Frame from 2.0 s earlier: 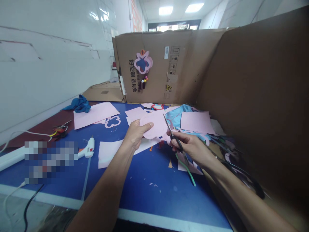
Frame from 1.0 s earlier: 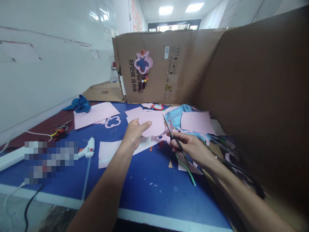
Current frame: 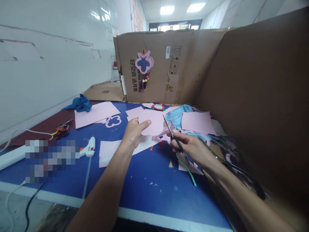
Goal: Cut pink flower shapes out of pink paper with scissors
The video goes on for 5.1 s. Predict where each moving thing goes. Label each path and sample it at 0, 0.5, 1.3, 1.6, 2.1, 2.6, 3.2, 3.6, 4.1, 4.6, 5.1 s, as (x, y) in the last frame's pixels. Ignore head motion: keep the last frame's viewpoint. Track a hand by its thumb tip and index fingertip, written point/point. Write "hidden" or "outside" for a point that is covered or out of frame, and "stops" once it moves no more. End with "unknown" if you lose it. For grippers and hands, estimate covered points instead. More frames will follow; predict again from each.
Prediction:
left hand: (153, 121)/(151, 118) (153, 122)/(152, 120) (152, 121)/(150, 118) (153, 122)/(151, 118) (151, 120)/(149, 117) (152, 121)/(150, 118) (151, 122)/(149, 119) (149, 120)/(147, 117) (150, 120)/(147, 117) (148, 119)/(145, 114) (148, 119)/(144, 117)

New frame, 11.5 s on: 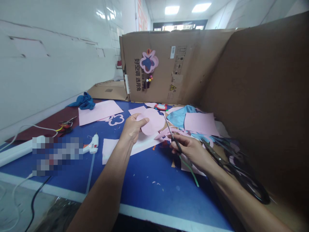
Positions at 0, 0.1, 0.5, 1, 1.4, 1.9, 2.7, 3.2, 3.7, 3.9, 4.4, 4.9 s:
pink paper flower shape: (152, 121) (152, 121) (152, 121) (154, 123) (157, 125) (164, 130) (173, 130) (173, 129) (173, 126) (170, 121) (162, 118) (161, 116)
small black-handled scissors: (173, 136) (172, 137) (166, 147) (158, 154) (156, 158) (159, 158) stops
left hand: (150, 119)/(146, 116) (150, 119)/(146, 116) (151, 119)/(147, 116) (153, 120)/(150, 118) (156, 123)/(153, 120) (164, 128)/(162, 124) (179, 138)/(175, 133) (177, 137)/(173, 135) (176, 133)/(173, 130) (172, 126)/(170, 127) (166, 124)/(163, 124) (164, 121)/(162, 122)
right hand: (170, 142)/(166, 138) (169, 143)/(167, 139) (168, 153)/(165, 149) (168, 161)/(160, 153) (163, 167)/(155, 159) (177, 132)/(177, 136) (181, 132)/(184, 136) (181, 131)/(183, 135) (179, 134)/(180, 131) (177, 126)/(180, 126) (167, 122)/(171, 123) (174, 119)/(175, 122)

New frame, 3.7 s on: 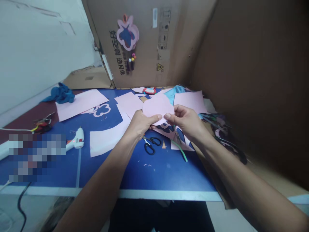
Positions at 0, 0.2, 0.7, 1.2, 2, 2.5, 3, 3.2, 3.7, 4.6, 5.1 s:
pink paper flower shape: (158, 109) (155, 103) (148, 102) (146, 100) (149, 88) (147, 87) (132, 85) (130, 88) (125, 87) (141, 94) (149, 97)
small black-handled scissors: (149, 142) (149, 142) (149, 142) (149, 142) (149, 142) (149, 142) (145, 140) (145, 143) (145, 145) (157, 116) (154, 121)
left hand: (162, 116)/(159, 113) (159, 109)/(157, 110) (152, 108)/(150, 108) (151, 105)/(149, 106) (155, 95)/(153, 96) (153, 94)/(151, 96) (138, 87)/(137, 89) (136, 89)/(135, 90) (131, 89)/(128, 88) (147, 96)/(147, 95) (154, 100)/(154, 100)
right hand: (164, 115)/(167, 113) (161, 108)/(165, 107) (152, 105)/(157, 107) (160, 101)/(162, 105) (155, 99)/(159, 104) (156, 98)/(158, 103) (151, 144)/(148, 141) (153, 150)/(148, 146) (154, 148)/(147, 143) (155, 116)/(151, 111) (148, 121)/(148, 117)

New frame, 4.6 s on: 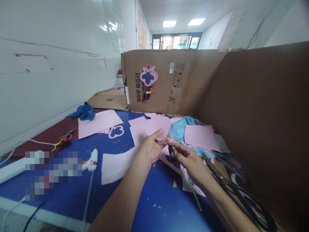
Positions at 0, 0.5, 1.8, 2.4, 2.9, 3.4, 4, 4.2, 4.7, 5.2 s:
pink paper flower shape: (158, 127) (165, 130) (159, 129) (156, 128) (153, 127) (154, 126) (151, 124) stops
small black-handled scissors: (171, 150) (168, 154) (171, 149) (171, 148) (170, 147) (171, 147) (169, 149) (168, 149) (166, 151) (165, 151)
left hand: (164, 130)/(163, 128) (169, 134)/(169, 133) (164, 132)/(163, 129) (161, 131)/(160, 128) (158, 129)/(156, 127) (159, 129)/(157, 127) (156, 127)/(154, 125) stops
right hand: (171, 152)/(167, 145) (164, 157)/(163, 149) (168, 150)/(165, 145) (169, 150)/(167, 146) (168, 151)/(165, 146) (169, 150)/(166, 144) (167, 155)/(164, 146) (166, 156)/(163, 147) (162, 157)/(161, 148) (161, 159)/(160, 149)

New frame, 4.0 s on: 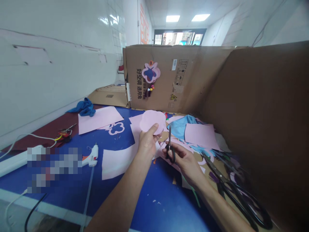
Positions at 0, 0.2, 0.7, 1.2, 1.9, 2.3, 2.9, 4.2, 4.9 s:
small black-handled scissors: (170, 147) (169, 147) (167, 148) stops
right hand: (168, 152)/(165, 143) (167, 154)/(164, 144) (163, 154)/(162, 146) (162, 156)/(161, 147) (161, 156)/(160, 147) (161, 156)/(160, 146) (161, 156)/(160, 146) (163, 153)/(160, 146) (164, 152)/(159, 146)

